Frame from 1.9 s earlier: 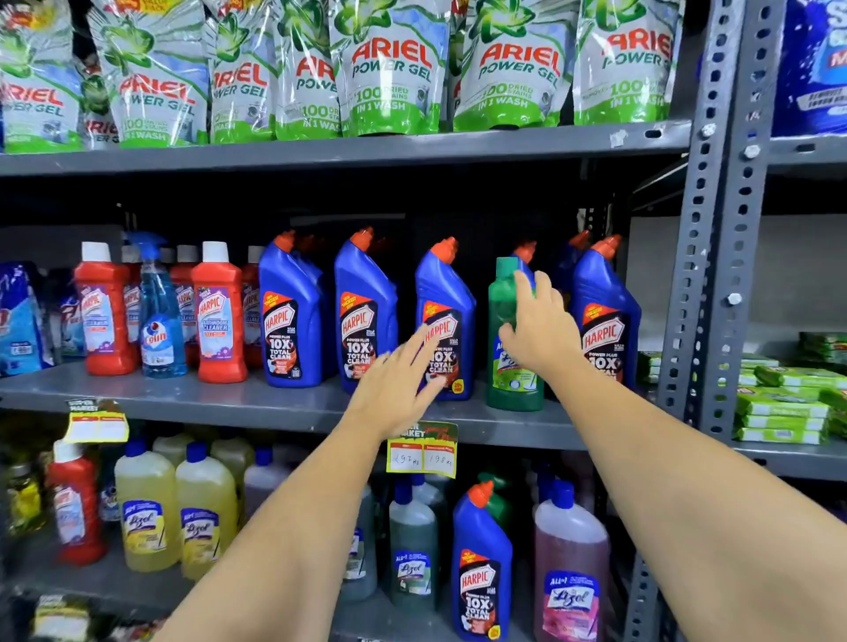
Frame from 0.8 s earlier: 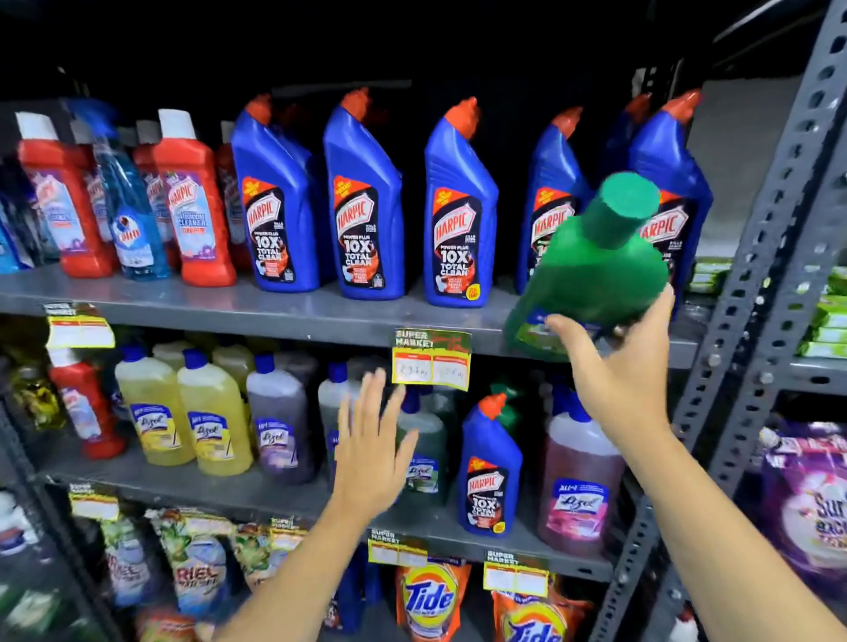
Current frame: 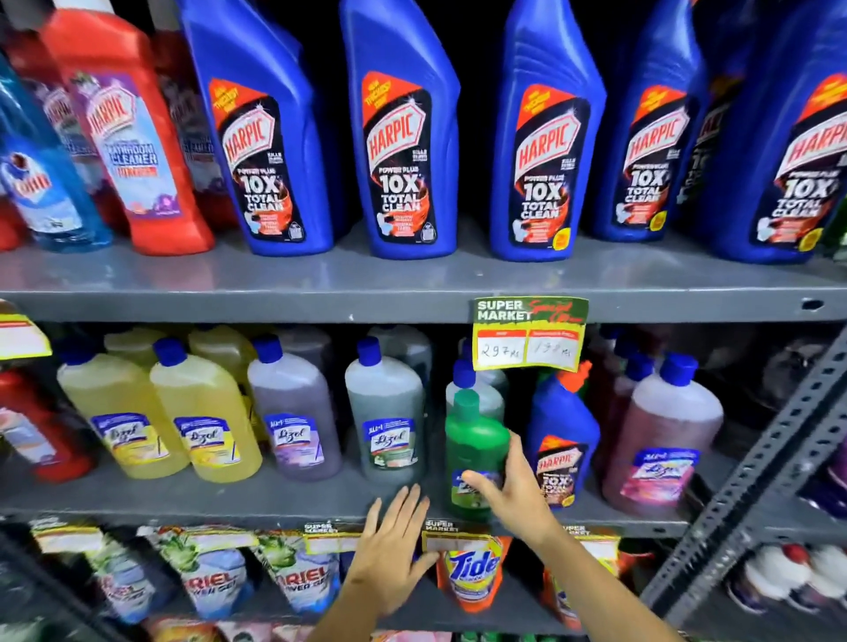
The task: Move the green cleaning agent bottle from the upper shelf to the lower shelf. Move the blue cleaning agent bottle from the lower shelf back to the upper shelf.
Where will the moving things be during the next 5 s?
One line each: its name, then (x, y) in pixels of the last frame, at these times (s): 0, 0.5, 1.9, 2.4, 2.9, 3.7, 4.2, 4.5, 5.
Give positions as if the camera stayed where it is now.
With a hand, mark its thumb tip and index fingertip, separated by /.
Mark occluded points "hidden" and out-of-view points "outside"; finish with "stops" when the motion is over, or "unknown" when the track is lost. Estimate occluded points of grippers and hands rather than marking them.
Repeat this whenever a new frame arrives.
green Lizol bottle: (475, 454) (477, 453) (492, 470) (492, 470) (492, 470) (492, 470) (492, 470) (492, 470) (475, 446)
blue Harpic bottle: (561, 439) (561, 439) (620, 458) outside (676, 132) (665, 131) stops
left hand: (437, 563)/(420, 529) (434, 556)/(421, 504) (487, 364)/(486, 337) (499, 294)/(480, 278) (503, 292)/(481, 278) (499, 293)/(479, 276) (490, 295)/(468, 254) (429, 441)/(415, 402) (437, 545)/(432, 499)
right hand: (462, 471)/(483, 432) (454, 486)/(507, 446) (555, 481)/(647, 443) (739, 182)/outside (613, 163)/(730, 118) (598, 235)/(699, 173) (631, 210)/(737, 164) (560, 409)/(582, 383) (439, 469)/(499, 436)

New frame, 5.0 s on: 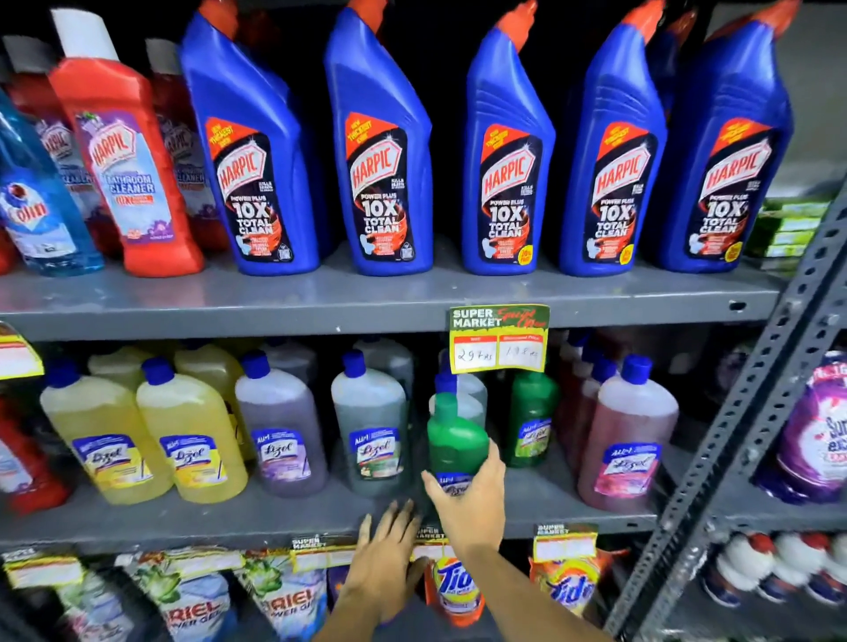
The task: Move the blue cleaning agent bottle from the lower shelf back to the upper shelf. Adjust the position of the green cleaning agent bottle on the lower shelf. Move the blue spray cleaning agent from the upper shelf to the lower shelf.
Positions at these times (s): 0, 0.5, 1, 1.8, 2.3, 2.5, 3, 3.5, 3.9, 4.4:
green Lizol bottle: (457, 450) (456, 454) (536, 447) (542, 443) (548, 455) (548, 455) hidden hidden hidden hidden
blue Colin spray bottle: (24, 179) (24, 179) (24, 179) (24, 179) (24, 179) (24, 179) (24, 179) (24, 179) outside outside
left hand: (424, 551)/(418, 506) (426, 557)/(416, 507) (427, 559)/(419, 508) (432, 566)/(418, 508) (400, 528)/(395, 481) (306, 455)/(298, 413) outside outside outside outside
right hand: (423, 474)/(480, 441) (426, 480)/(481, 447) (501, 469)/(550, 444) (511, 473)/(556, 437) (502, 503)/(528, 471) (366, 444)/(362, 411) outside outside outside/(66, 186) (4, 211)/(55, 188)

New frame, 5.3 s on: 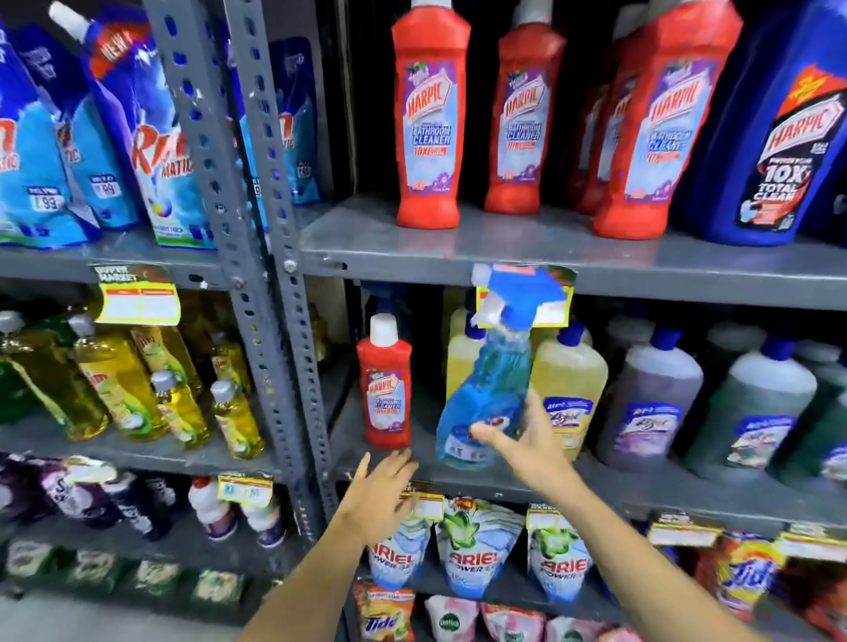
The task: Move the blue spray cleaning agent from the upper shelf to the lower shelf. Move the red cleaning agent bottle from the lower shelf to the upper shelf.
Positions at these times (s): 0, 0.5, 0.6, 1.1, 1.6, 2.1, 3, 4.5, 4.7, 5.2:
blue Colin spray bottle: (492, 377) (469, 403) stops
red Harpic bottle: (385, 385) (385, 385) (385, 385) (385, 385) (385, 385) (386, 387) (541, 110) (536, 119) stops
left hand: (415, 491)/(415, 456) (412, 500)/(412, 459) (411, 499)/(411, 459) (411, 500)/(411, 459) (411, 503)/(410, 460) (412, 499)/(409, 460) (460, 268)/(445, 242) stops
right hand: (474, 431)/(492, 385) (457, 443)/(473, 409) (458, 444)/(476, 417) (460, 443)/(497, 418) (379, 405)/(417, 374) (373, 401)/(397, 379) (525, 125)/(545, 102) (500, 196)/(556, 141) stops

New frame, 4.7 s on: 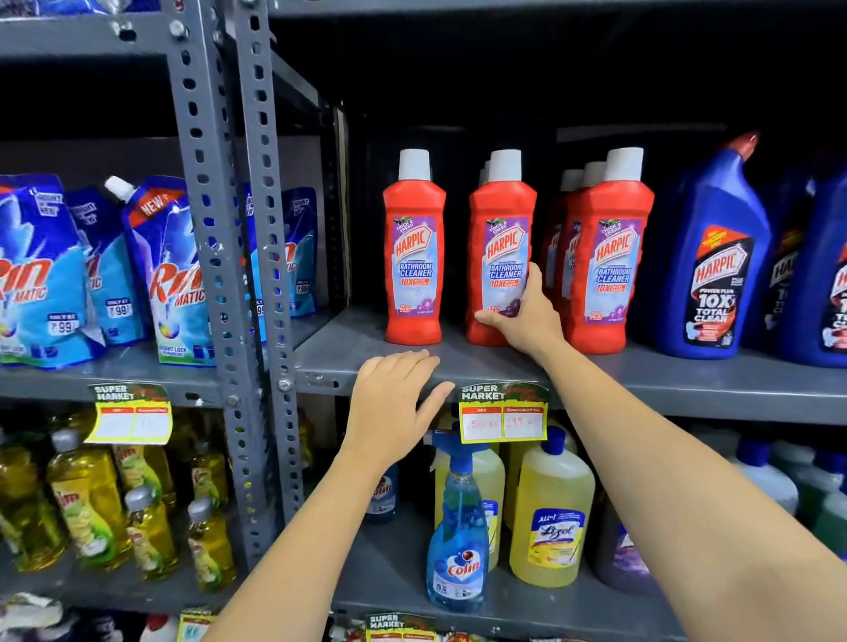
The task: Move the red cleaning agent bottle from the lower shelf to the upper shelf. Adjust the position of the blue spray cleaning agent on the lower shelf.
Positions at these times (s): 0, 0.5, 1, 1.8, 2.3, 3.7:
blue Colin spray bottle: (458, 529) (458, 529) (458, 529) (432, 520) (395, 498) (372, 490)
left hand: (445, 381)/(433, 363) (445, 381)/(434, 361) (400, 549)/(393, 496) outside/(377, 600) outside/(373, 591) outside/(371, 597)
right hand: (476, 316)/(523, 269) (474, 315)/(524, 269) (500, 445)/(510, 433) (424, 559)/(451, 518) (390, 535)/(413, 512) (369, 528)/(391, 495)

